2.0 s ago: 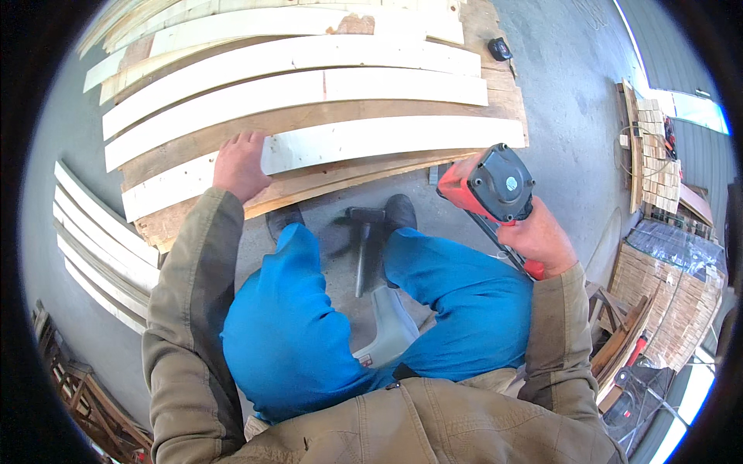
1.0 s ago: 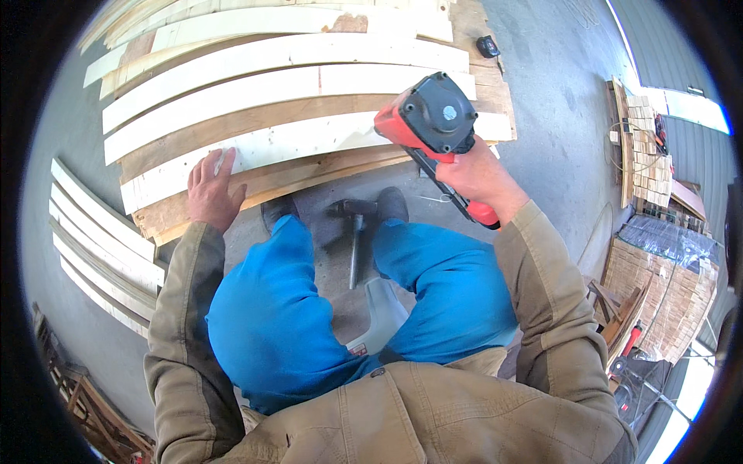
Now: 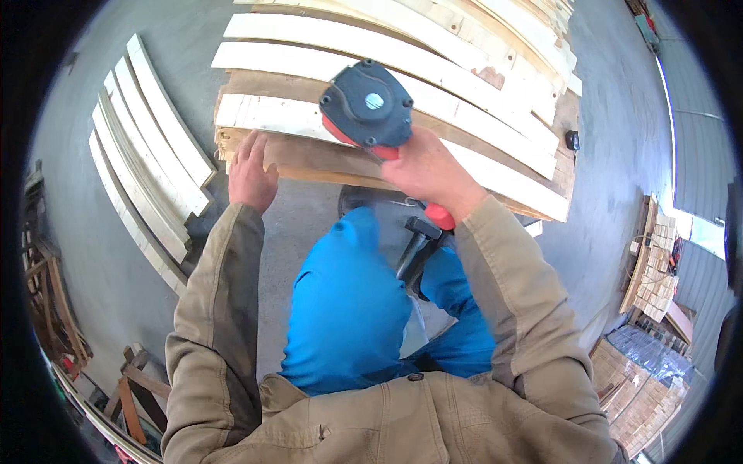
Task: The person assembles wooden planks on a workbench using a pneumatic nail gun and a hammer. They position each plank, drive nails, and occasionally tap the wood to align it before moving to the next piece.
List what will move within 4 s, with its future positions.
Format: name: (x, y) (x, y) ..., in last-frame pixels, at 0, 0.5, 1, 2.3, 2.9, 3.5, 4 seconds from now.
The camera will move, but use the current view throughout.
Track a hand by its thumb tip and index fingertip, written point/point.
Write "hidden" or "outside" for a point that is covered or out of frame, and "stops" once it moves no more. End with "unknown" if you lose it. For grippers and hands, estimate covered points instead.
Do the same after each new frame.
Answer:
red and black pneumatic nail gun: (369, 116) (327, 101) (551, 183) (540, 267) (529, 261) (508, 261) (509, 267)
left hand: (271, 169)/(262, 138) (292, 257)/(285, 239) (301, 242)/(298, 228) (345, 244)/(340, 221) (417, 251)/(416, 228) (303, 212)/(294, 178) (370, 162)/(384, 126)
right hand: (393, 158)/(379, 142) (350, 140)/(341, 123) (545, 216)/(544, 207) (528, 277)/(530, 276) (518, 276)/(532, 268) (496, 274)/(512, 266) (525, 275)/(535, 267)

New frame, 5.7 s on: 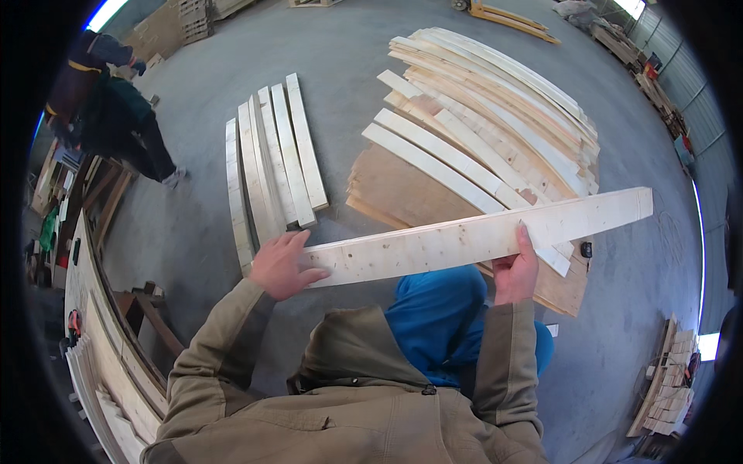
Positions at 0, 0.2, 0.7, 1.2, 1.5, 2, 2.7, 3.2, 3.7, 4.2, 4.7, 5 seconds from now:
thick curved pale wooden plank: (453, 244) (438, 238) (393, 167) (311, 164) (294, 173) (285, 159) (301, 142) stops
left hand: (320, 276)/(304, 231) (306, 295)/(291, 280) (298, 304)/(295, 316) (292, 286)/(294, 301) (293, 280)/(299, 294) (289, 225)/(294, 235) (272, 190)/(267, 204) (342, 320)/(340, 324) (320, 230)/(319, 228) (437, 178)/(439, 170) (455, 253)/(461, 243) (448, 251)/(455, 241)
right hand: (523, 228)/(516, 219) (491, 210)/(489, 201) (447, 168)/(448, 166) (513, 260)/(511, 259) (512, 276)/(510, 276) (512, 287)/(511, 287) (500, 292)/(501, 293) (500, 288)/(502, 287) (528, 293)/(528, 288) (509, 296)/(517, 286) (505, 295)/(513, 285) (501, 291)/(512, 282)

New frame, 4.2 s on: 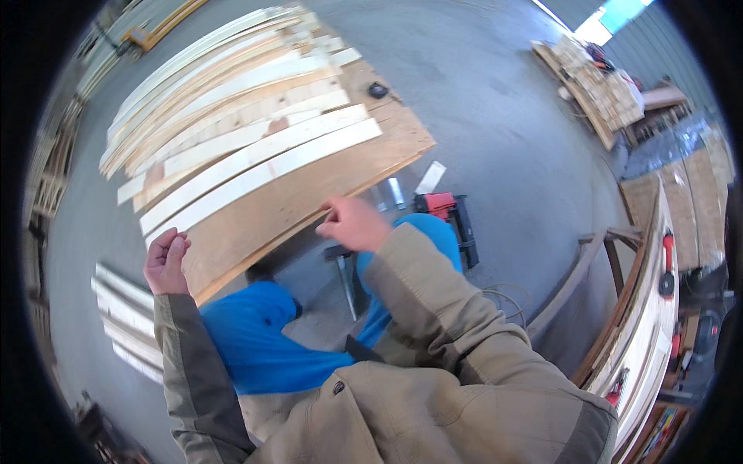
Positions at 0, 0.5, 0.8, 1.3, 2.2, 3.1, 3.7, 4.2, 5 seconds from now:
left hand: (175, 243)/(172, 233) (263, 249)/(260, 235) (260, 253)/(256, 238) (259, 254)/(255, 240) (260, 257)/(256, 243) (287, 237)/(286, 221) (277, 244)/(273, 231) (309, 257)/(300, 238) (321, 277)/(311, 259)
right hand: (321, 231)/(324, 209) (320, 232)/(321, 213) (315, 233)/(319, 211) (318, 225)/(324, 204) (312, 234)/(317, 212) (424, 218)/(429, 200) (408, 216)/(415, 199) (445, 223)/(447, 203) (436, 217)/(438, 200)

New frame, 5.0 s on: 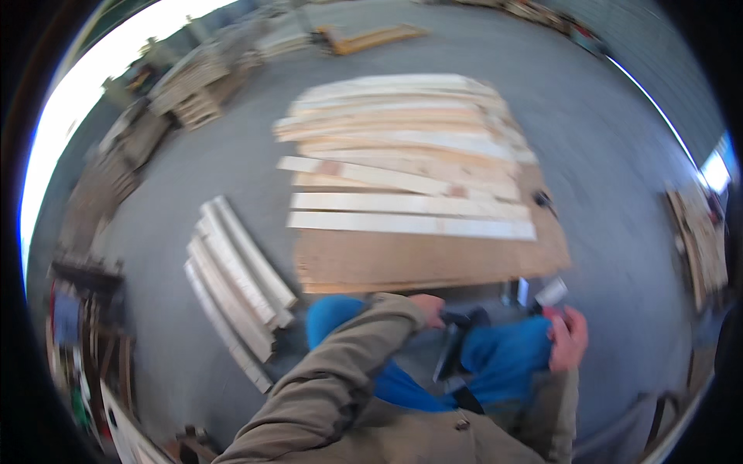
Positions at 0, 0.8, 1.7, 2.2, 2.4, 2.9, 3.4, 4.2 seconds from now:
gray plastic stool: hidden (430, 406) (447, 368) stops
left hand: (440, 329)/(438, 312) (408, 424)/(405, 421) (438, 380)/(435, 364) (472, 295)/(469, 276) (457, 272)/(451, 256) (459, 275)/(454, 257) (466, 301)/(470, 274) (442, 279)/(438, 257)
right hand: (558, 319)/(563, 308) (549, 314)/(553, 296) (549, 289)/(551, 277) (534, 287)/(540, 276) (536, 282)/(541, 272) (518, 265)/(524, 251) (499, 207)/(503, 177) (483, 154)/(479, 142)

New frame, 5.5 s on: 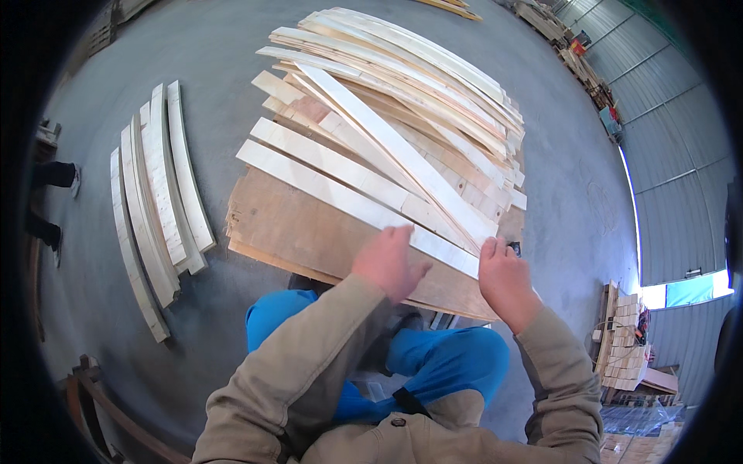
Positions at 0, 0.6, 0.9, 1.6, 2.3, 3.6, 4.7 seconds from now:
bunch of thin curved wooden planks: (395, 151) (432, 204) (438, 200) (444, 211) (446, 247) (468, 276) (399, 278)
left hand: (425, 262)/(405, 230) (412, 181)/(417, 184) (440, 200)/(441, 199) (475, 223)/(479, 221) (493, 271)/(495, 266) (467, 269)/(465, 276) (393, 284)/(394, 268)
right hand: (490, 262)/(494, 241) (511, 299)/(513, 273) (545, 298)/(538, 268) (602, 316)/(591, 272) (592, 350)/(588, 312) (547, 351)/(538, 332) (472, 317)/(467, 296)

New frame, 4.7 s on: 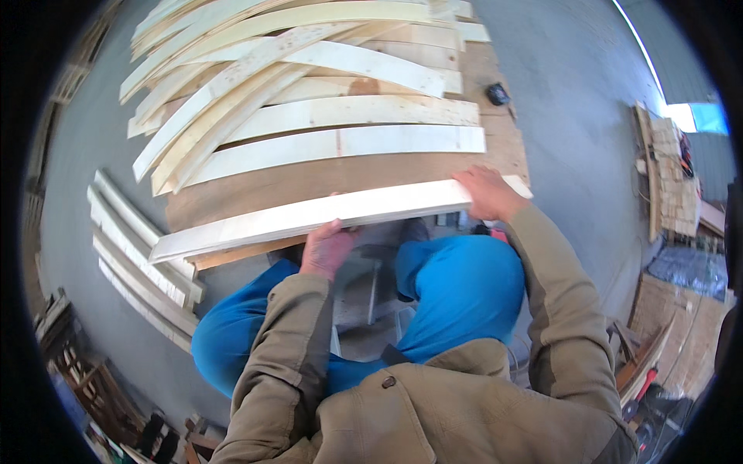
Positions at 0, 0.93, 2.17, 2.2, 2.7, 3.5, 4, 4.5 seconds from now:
bunch of thin curved wooden planks: (342, 209) (343, 196) (347, 198) (348, 198) (329, 203) (305, 205) stops
thin curved pale wooden plank: (352, 59) (352, 59) (352, 59) (352, 59) (352, 59) (326, 57) (315, 56) (301, 62)
left hand: (337, 222)/(341, 195) (330, 199)/(342, 196) (282, 220)/(287, 187) (281, 220)/(286, 189) (279, 224)/(281, 200) (332, 256)/(319, 206) (347, 277)/(346, 225) (336, 239)/(327, 192)
right hand: (472, 205)/(455, 180) (459, 177)/(449, 153) (458, 202)/(453, 168) (459, 201)/(452, 168) (460, 200)/(451, 169) (411, 100)/(413, 61) (408, 91)/(407, 66) (401, 108)/(396, 75)

